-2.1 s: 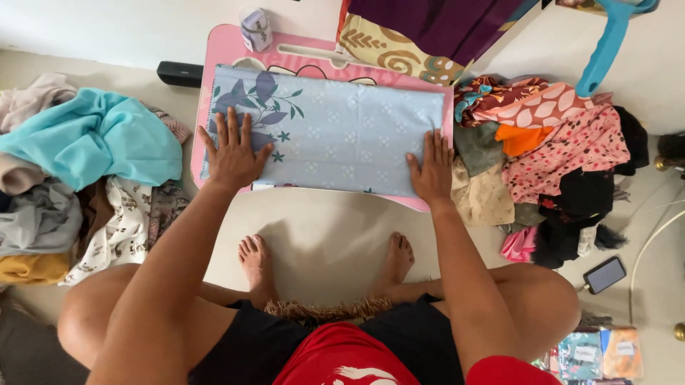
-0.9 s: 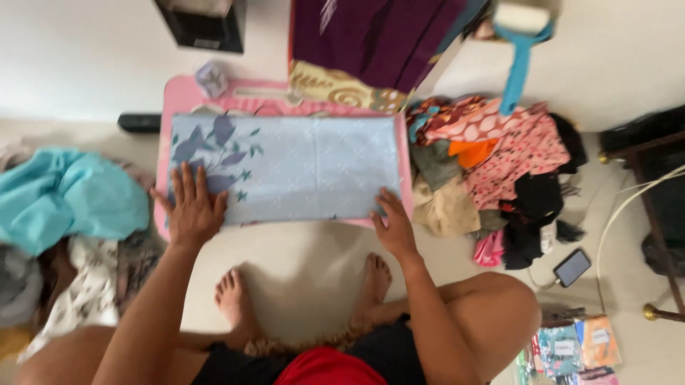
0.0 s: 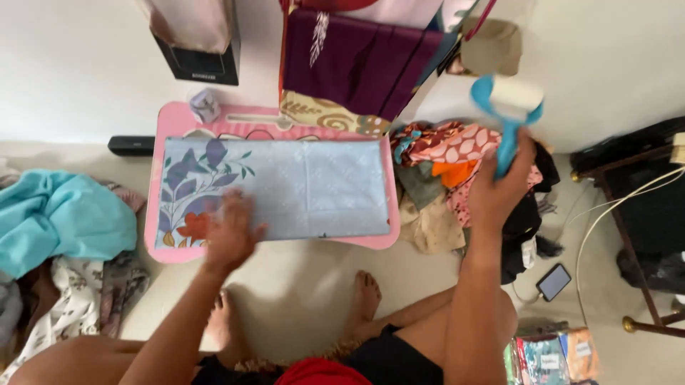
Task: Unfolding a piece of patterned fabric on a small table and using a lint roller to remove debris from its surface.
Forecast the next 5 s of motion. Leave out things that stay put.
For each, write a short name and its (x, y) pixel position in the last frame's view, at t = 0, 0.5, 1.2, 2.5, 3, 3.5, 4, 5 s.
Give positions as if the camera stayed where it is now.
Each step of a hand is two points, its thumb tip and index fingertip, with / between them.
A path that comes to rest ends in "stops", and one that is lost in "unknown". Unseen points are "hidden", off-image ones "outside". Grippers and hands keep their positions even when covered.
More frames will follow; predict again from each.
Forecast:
light blue floral fabric: (274, 190) (272, 187) (268, 178) (265, 181) (271, 178) (255, 173) (244, 172) (245, 176)
blue lint roller: (510, 122) (369, 212) (330, 208) (274, 141) (258, 204) (250, 136) (179, 133) (312, 161)
left hand: (264, 227)/(250, 199) (342, 267)/(340, 234) (293, 267)/(299, 236) (298, 251)/(303, 238) (308, 247)/(307, 235) (321, 251)/(315, 235) (321, 257)/(317, 231) (333, 268)/(328, 242)
right hand: (485, 150)/(516, 128) (372, 228)/(375, 207) (338, 230)/(337, 205) (277, 161)/(279, 142) (263, 224)/(266, 205) (269, 144)/(262, 130) (207, 136)/(192, 123) (335, 163)/(325, 149)

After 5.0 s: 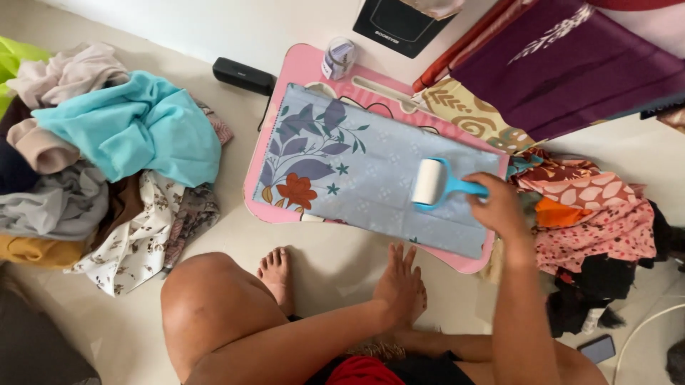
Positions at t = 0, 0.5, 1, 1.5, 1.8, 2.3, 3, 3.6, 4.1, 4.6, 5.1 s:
light blue floral fabric: (379, 174) (382, 176) (382, 176) (382, 176) (382, 176) (382, 176) (385, 175) (390, 178) (395, 174) (391, 179) (379, 184)
blue lint roller: (448, 185) (307, 150) (492, 216) (362, 187) (299, 173) (480, 223) (316, 189) (340, 203) (366, 193) (508, 260) (493, 246)
left hand: (415, 295)/(416, 266) (417, 293)/(419, 264) (421, 301)/(415, 275) (398, 309)/(417, 285) (399, 296)/(410, 277) (361, 211)/(349, 174) (326, 164)/(304, 115) (326, 158)/(301, 110) (329, 169)/(313, 120) (397, 212)/(401, 172) (422, 279)/(432, 263)
right hand: (472, 197)/(467, 178) (338, 162)/(326, 146) (509, 234)/(508, 214) (385, 203)/(377, 187) (326, 187)/(317, 169) (498, 240)/(493, 221) (322, 196)/(320, 181) (365, 218)/(352, 197) (394, 208)/(378, 187) (523, 284)/(519, 263) (491, 266)/(498, 250)

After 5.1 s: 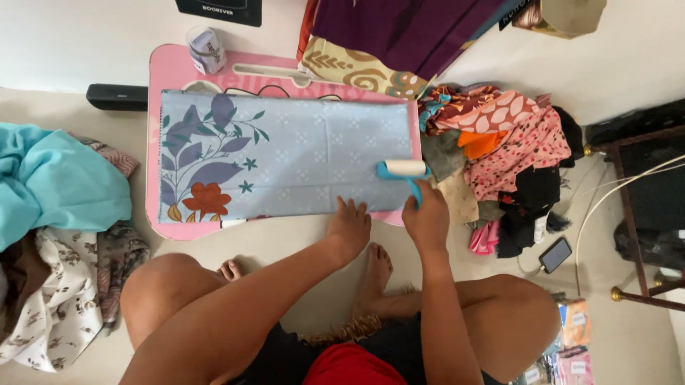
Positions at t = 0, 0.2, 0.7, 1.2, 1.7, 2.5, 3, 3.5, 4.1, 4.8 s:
blue lint roller: (409, 180) (404, 129) (373, 169) (362, 106) (344, 107) (321, 93) (284, 98) (278, 95) (233, 100) (287, 96)
left hand: (357, 233)/(365, 215) (370, 239)/(363, 218) (361, 236)/(357, 213) (351, 235)/(356, 213) (344, 235)/(352, 213) (329, 233)/(345, 208) (338, 219)/(337, 207) (339, 228)/(335, 209) (334, 234)/(330, 207) (326, 225)/(330, 213)
right hand: (412, 199)/(414, 181) (405, 149)/(408, 133) (380, 185)/(381, 167) (365, 124)/(366, 108) (347, 125)/(349, 109) (325, 110)/(326, 95) (292, 118)/(290, 100) (298, 102)/(284, 88) (251, 106)/(237, 92) (310, 101)/(295, 88)

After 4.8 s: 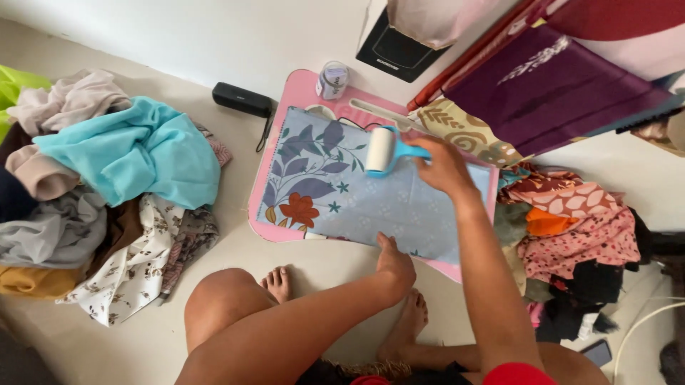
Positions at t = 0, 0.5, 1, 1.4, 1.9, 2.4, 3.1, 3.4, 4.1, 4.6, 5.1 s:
blue lint roller: (397, 151) (446, 215) (446, 173) (457, 180) (470, 195) (485, 219) (482, 192) (487, 264) (443, 186) (426, 171) (394, 147)
right hand: (417, 161)/(407, 146) (453, 236)/(455, 217) (448, 190)/(452, 176) (456, 196)/(460, 185) (469, 212)/(475, 199) (487, 236)/(494, 223) (482, 210)/(487, 198) (492, 287)/(493, 270) (453, 206)/(451, 190) (442, 184)/(434, 168) (410, 159)/(401, 143)

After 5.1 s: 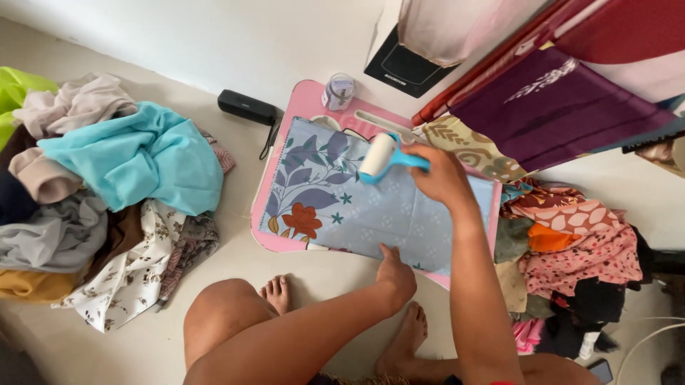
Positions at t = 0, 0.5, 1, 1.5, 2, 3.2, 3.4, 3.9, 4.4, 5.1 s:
blue lint roller: (394, 158) (335, 147) (374, 170) (336, 164) (374, 173) (387, 213) (396, 232) (299, 202) (345, 231) (455, 266)
left hand: (390, 289)/(399, 277) (393, 285)/(396, 275) (389, 287)/(392, 276) (388, 284)/(394, 275) (392, 293)/(396, 283) (381, 334)/(369, 318) (411, 346)/(385, 319) (400, 346)/(400, 318) (395, 373)/(406, 340) (409, 322)/(410, 304)
right hand: (410, 170)/(401, 154) (352, 158)/(343, 143) (390, 185)/(381, 165) (354, 181)/(343, 165) (393, 187)/(386, 168) (405, 233)/(396, 210) (416, 250)/(406, 230) (325, 214)/(309, 196) (367, 247)/(355, 227) (473, 284)/(466, 267)

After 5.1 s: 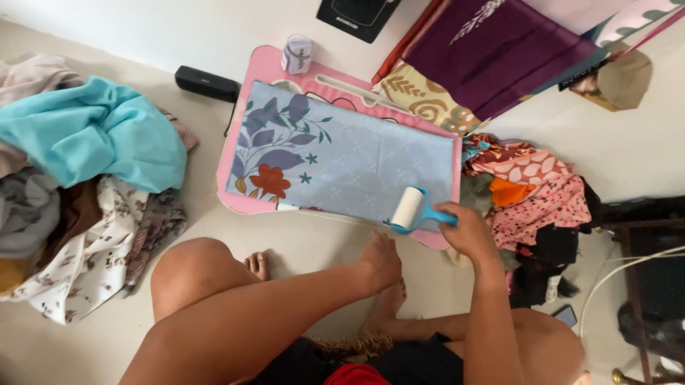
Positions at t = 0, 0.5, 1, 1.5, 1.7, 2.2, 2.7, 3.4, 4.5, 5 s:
light blue floral fabric: (342, 160) (342, 163) (346, 161) (338, 171) (335, 173) (350, 175) (349, 164) (355, 165) (367, 176) (391, 180)
blue lint roller: (425, 213) (447, 232) (444, 149) (577, 162) (661, 128) (620, 116) (614, 108) stops
left hand: (386, 271)/(386, 255) (388, 244)/(400, 233) (382, 248)/(395, 239) (366, 259)/(387, 241) (365, 258)/(380, 240) (388, 239)/(410, 216) (383, 232)/(403, 206) (414, 249)/(434, 224) (449, 244)/(462, 232) (461, 232)/(472, 217)
right hand: (442, 227)/(434, 211) (456, 249)/(460, 235) (451, 164)/(456, 153) (619, 188)/(630, 167) outside (642, 140)/(665, 127) (571, 157)/(587, 139) (448, 209)/(439, 198) (459, 199)/(449, 185) (493, 167)/(485, 158)

